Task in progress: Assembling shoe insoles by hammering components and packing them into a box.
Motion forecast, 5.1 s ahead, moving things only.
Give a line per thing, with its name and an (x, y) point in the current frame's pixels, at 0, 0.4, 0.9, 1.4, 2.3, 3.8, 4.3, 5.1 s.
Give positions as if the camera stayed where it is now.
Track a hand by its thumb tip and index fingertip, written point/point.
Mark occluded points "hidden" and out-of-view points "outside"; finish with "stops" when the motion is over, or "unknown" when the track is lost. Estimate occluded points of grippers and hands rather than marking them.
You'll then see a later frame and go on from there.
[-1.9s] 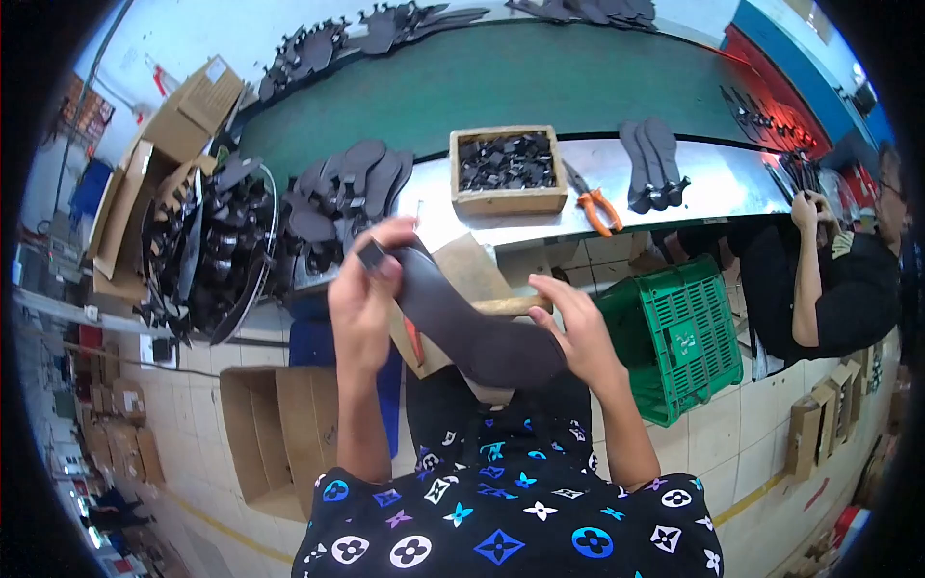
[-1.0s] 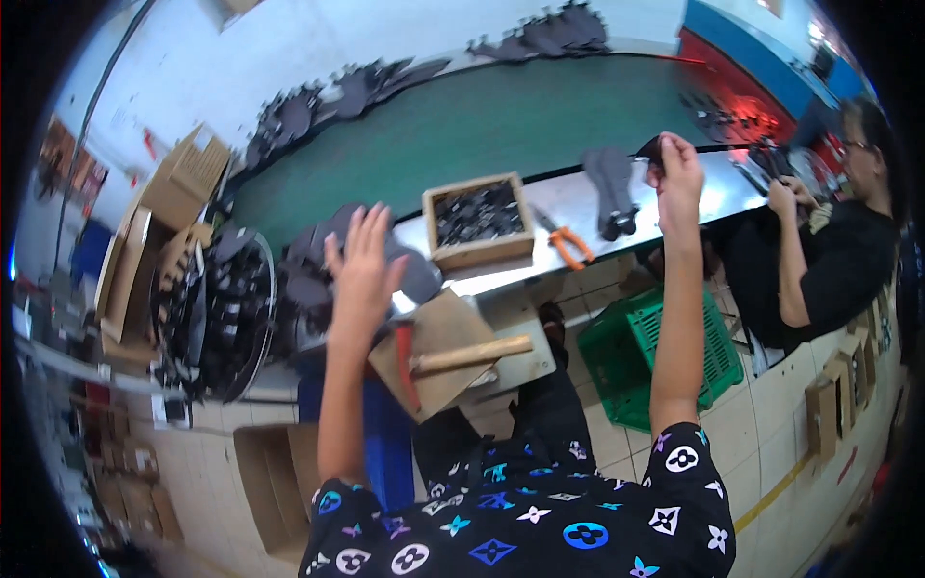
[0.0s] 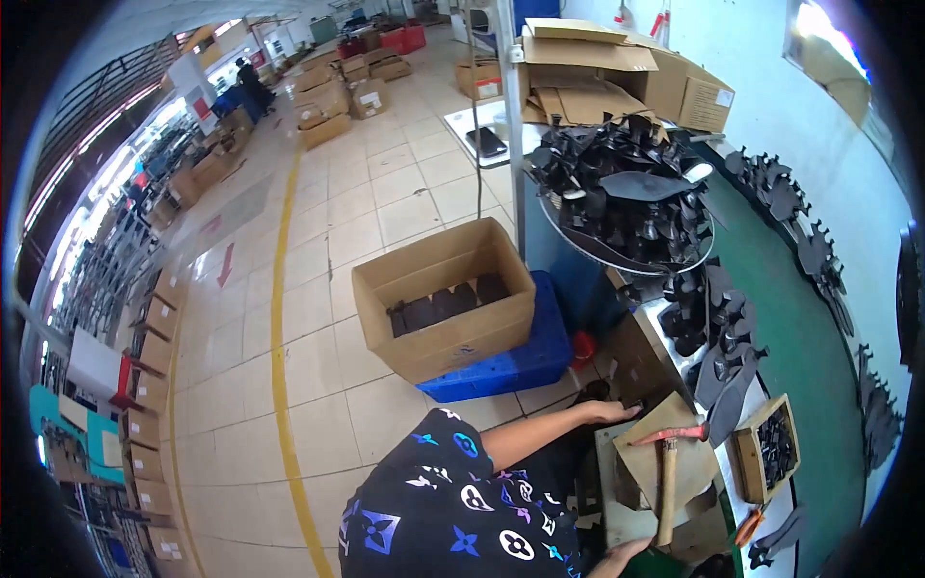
red-headed hammer with wooden handle: (668, 477) (668, 477) (668, 477) (668, 477) (668, 477) outside outside (753, 576)
dark heeled shoe sole: hidden hidden hidden hidden (650, 422) (686, 499) stops
pale work stand with cardboard pad: (658, 470) (641, 493) (637, 482) (641, 489) (655, 490) stops
left hand: (640, 408)/(623, 423) (610, 436)/(585, 453) (620, 443)/(629, 445) (609, 441)/(617, 441) (672, 433)/(670, 430) (770, 408)/(773, 403) (762, 416)/(767, 414) (764, 514)/(762, 516)
right hand: (660, 496)/(653, 495) (654, 514)/(660, 512) (590, 517)/(602, 513) (597, 538)/(625, 533) (677, 537)/(706, 532) outside outside (752, 556)/(757, 543)

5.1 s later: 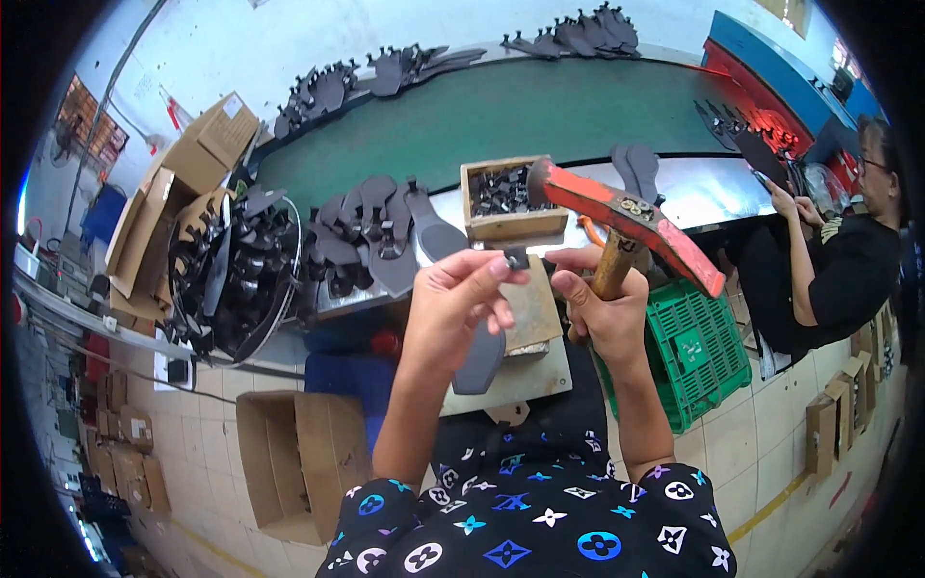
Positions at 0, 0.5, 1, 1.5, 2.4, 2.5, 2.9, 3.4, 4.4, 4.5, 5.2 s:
red-headed hammer with wooden handle: (619, 253) (579, 278) (525, 238) (505, 255) (529, 255) (543, 270) (516, 289) (523, 275) (508, 327) stops
dark heeled shoe sole: (481, 351) (481, 351) (481, 342) (509, 350) (509, 351) (508, 353) (509, 353) (511, 351) (515, 472) (513, 474) (403, 206)
small black heel tip: (516, 259) (526, 300) (499, 267) (488, 277) (492, 279) (491, 279) (491, 279) (490, 282) (525, 405) (527, 407) hidden
left hand: (495, 263)/(509, 259) (480, 290)/(464, 278) (490, 275)/(482, 264) (493, 288)/(488, 270) (495, 288)/(494, 276) (495, 290)/(496, 278) (495, 294)/(494, 268) (500, 306)/(449, 243) (520, 431)/(524, 438) (522, 435)/(525, 443) (394, 225)/(377, 225)
right hand: (559, 275)/(553, 261) (533, 308)/(533, 296) (509, 275)/(508, 264) (497, 277)/(497, 262) (530, 292)/(527, 275) (538, 308)/(539, 284) (533, 321)/(534, 295) (530, 302)/(530, 276) (529, 399)/(513, 390) (533, 404)/(514, 395) (679, 201)/(691, 194)

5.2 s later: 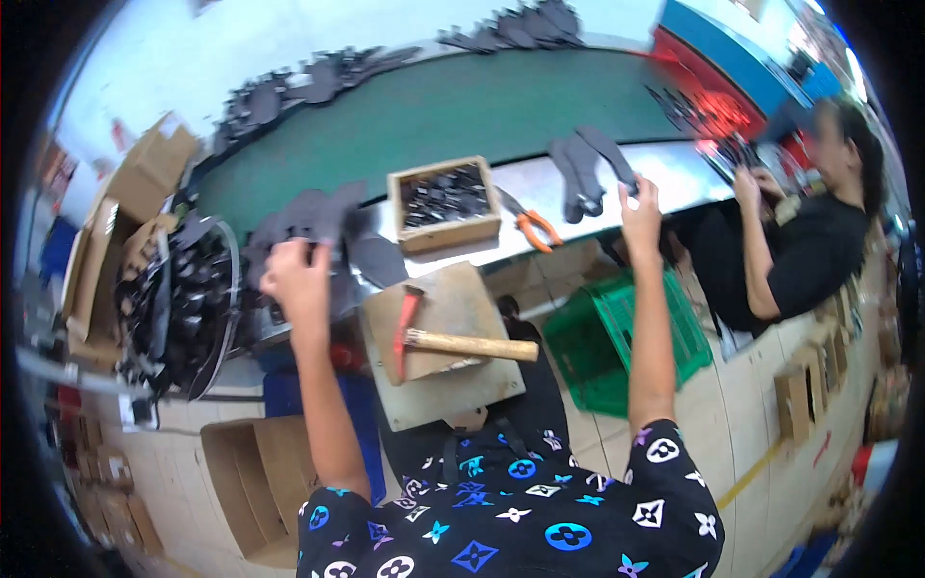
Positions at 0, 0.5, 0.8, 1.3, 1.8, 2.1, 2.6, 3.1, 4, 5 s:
red-headed hammer with wooden handle: (451, 344) (451, 344) (511, 351) (584, 358) (622, 368) (594, 328) (594, 287) (550, 317) (438, 276) (505, 304)
dark heeled shoe sole: (585, 171) (555, 193) (337, 325) (445, 355) (444, 356) (444, 356) (444, 356) (444, 356) (447, 367) (446, 365)
small black heel tip: hidden hidden hidden hidden hidden hidden (446, 206) (467, 363) (431, 295) (433, 292)
left hand: (324, 245)/(307, 247) (457, 256)/(407, 206) (372, 317)/(323, 282) (428, 322)/(394, 290) (419, 204)/(416, 203) (413, 206)/(413, 206) (433, 208)/(440, 209) (458, 374)/(425, 322) (436, 302)/(427, 284) (441, 308)/(408, 257)
right hand: (624, 192)/(636, 184) (584, 156)/(557, 170) (444, 329)/(447, 280) (568, 367)/(579, 386) (598, 372)/(590, 371) (565, 338)/(556, 336) (544, 296)/(540, 276) (477, 363)/(466, 339) (448, 294)/(438, 277) (499, 341)/(500, 303)

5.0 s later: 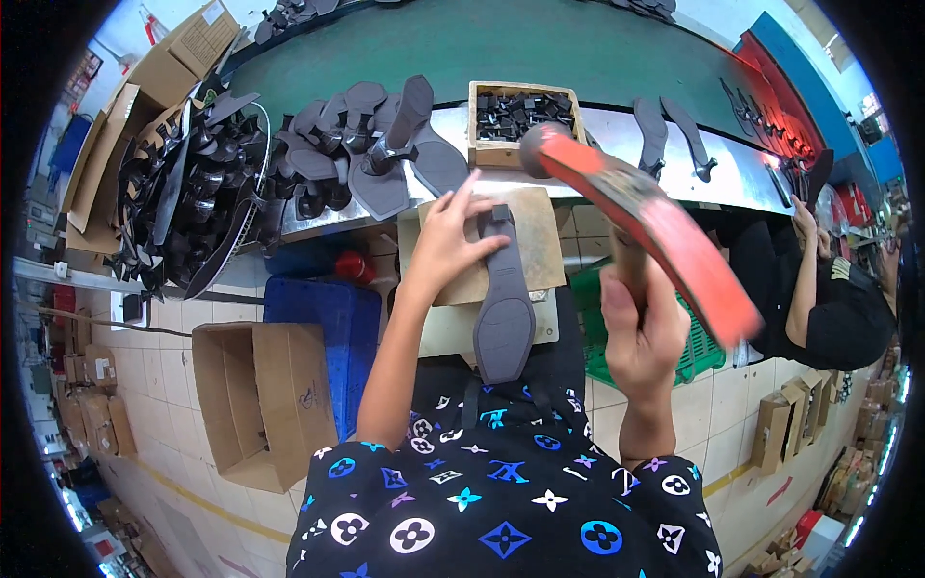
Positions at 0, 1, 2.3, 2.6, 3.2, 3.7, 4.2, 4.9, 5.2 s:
red-headed hammer with wooden handle: (629, 246) (504, 272) (550, 287) (550, 287) (550, 287) (610, 339) (645, 353) (648, 284) (696, 252)
dark heeled shoe sole: (504, 296) (510, 427) (514, 174) (418, 134) hidden hidden hidden hidden hidden
dark heeled shoe sole: (689, 136) (689, 136) (689, 136) (689, 136) (524, 200) (488, 300) stops
small black heel tip: (500, 214) (527, 348) (368, 148) hidden hidden hidden hidden hidden hidden
small black heel tip: hidden hidden hidden hidden hidden hidden hidden (519, 92) (563, 186)
left hand: (504, 233)/(481, 169) (522, 382)/(514, 376) (400, 153)/(383, 153) (426, 152)/(407, 138) (500, 187)/(502, 147) (480, 231)/(453, 191) (495, 113)/(495, 108) (519, 92)/(509, 99) (543, 189)/(525, 199)
right hand: (596, 284)/(609, 243) (534, 287)/(527, 257) (653, 226)/(670, 199) (700, 161)/(718, 159) (523, 265)/(531, 193) (595, 348)/(600, 337) (627, 349)/(625, 343) (629, 284)/(628, 269) (639, 251)/(627, 225)

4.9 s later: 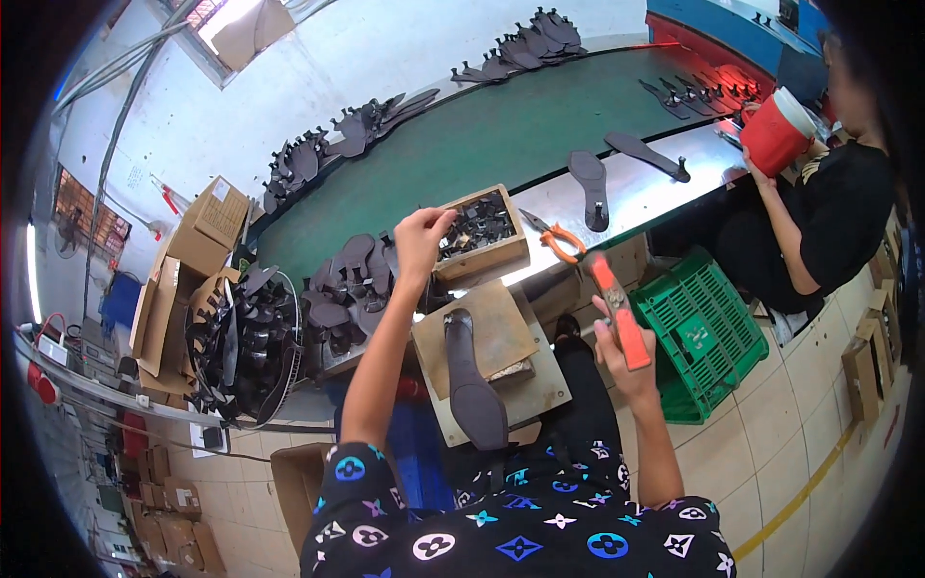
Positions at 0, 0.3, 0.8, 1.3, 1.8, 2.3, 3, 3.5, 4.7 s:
red-headed hammer with wooden handle: (616, 321) (578, 285) (516, 293) (481, 282) (474, 321) (494, 330) (512, 342) (498, 345) (506, 360)
dark heeled shoe sole: (470, 379) (470, 379) (470, 379) (480, 381) (501, 386) (502, 383) (510, 383) (503, 485) (357, 294)
small black heel tip: (451, 211) (449, 289) (455, 331) (461, 308) hidden hidden (471, 323) (473, 415) hidden
left hand: (450, 212)/(448, 220) (434, 297)/(428, 308) (449, 347)/(447, 347) (469, 321)/(461, 310) (469, 332)/(459, 320) (472, 332)/(469, 319) (481, 348)/(462, 311) (474, 440)/(487, 443) (356, 289)/(338, 288)
right hand: (596, 329)/(593, 316) (520, 310)/(515, 292) (466, 335)/(468, 320) (466, 312)/(467, 300) (478, 331)/(471, 317) (494, 358)/(491, 335) (491, 371)/(486, 348) (513, 360)/(504, 336) (585, 192)/(594, 194)

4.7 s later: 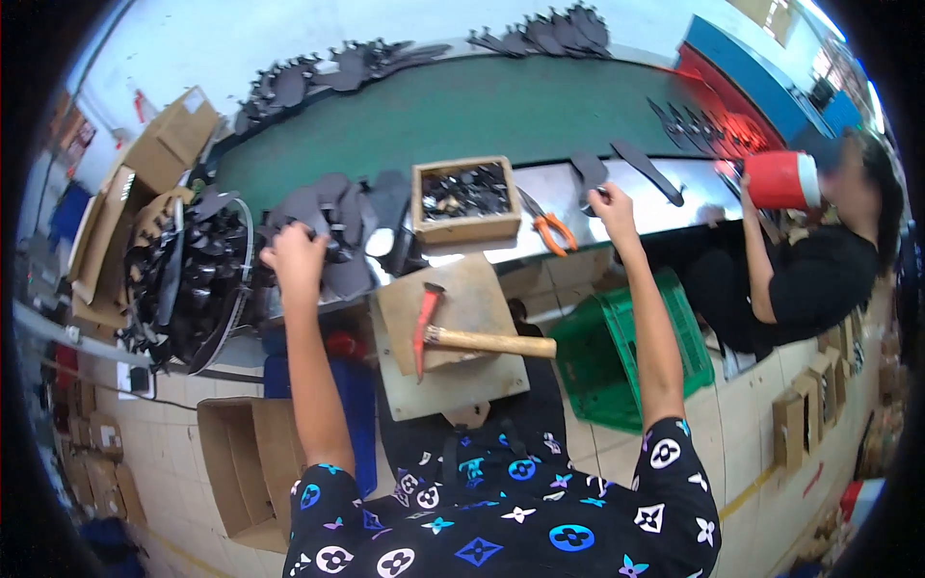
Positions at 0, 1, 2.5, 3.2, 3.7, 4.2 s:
red-headed hammer with wooden handle: (470, 340) (591, 381) (461, 238) (466, 227) (471, 272) (458, 304)
dark heeled shoe sole: (593, 182) (449, 339) (452, 345) (478, 339) (461, 361) (462, 356)
left hand: (322, 233)/(302, 229) (433, 297)/(408, 256) (449, 276)/(439, 259) (468, 270)/(461, 252) (450, 292)/(447, 272) (451, 312)/(411, 247)
right hand: (587, 188)/(593, 193) (569, 386)/(582, 398) (450, 266)/(450, 253) (471, 254)/(469, 240) (491, 303)/(491, 278) (475, 332)/(473, 296)

